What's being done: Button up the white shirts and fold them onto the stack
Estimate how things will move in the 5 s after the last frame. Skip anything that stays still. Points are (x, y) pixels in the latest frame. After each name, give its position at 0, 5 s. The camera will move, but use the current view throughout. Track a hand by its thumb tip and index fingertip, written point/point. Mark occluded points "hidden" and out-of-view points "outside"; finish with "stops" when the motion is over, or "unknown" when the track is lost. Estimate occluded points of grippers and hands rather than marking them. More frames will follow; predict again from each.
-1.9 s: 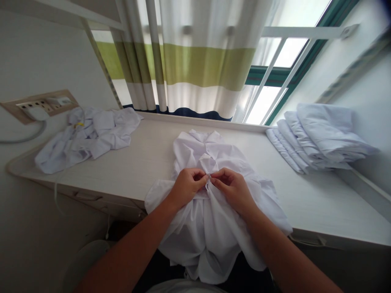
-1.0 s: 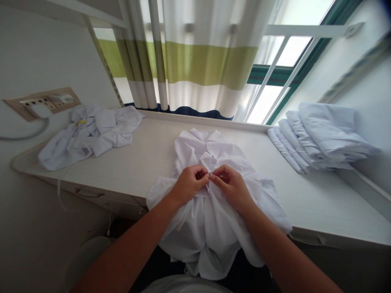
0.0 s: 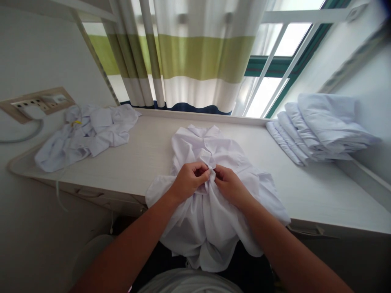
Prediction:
left hand: (211, 173)/(208, 179) outside/(129, 289)

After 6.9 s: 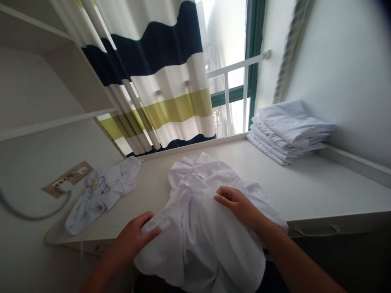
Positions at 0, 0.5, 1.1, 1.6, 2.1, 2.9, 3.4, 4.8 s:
white button-up shirt: (205, 218) (205, 224) (209, 226) (208, 222) (207, 218) stops
left hand: (163, 227)/(159, 227) (148, 261)/(148, 268) outside/(168, 292) (196, 290)/(188, 292) (195, 291)/(197, 277) (205, 291)/(207, 284) (202, 291)/(206, 284) (204, 292)/(210, 284)
right hand: (215, 196)/(221, 204) (225, 234)/(226, 235) (229, 265)/(231, 269) (218, 277)/(223, 283) (212, 284)/(214, 289) outside/(207, 289) outside outside/(206, 292)

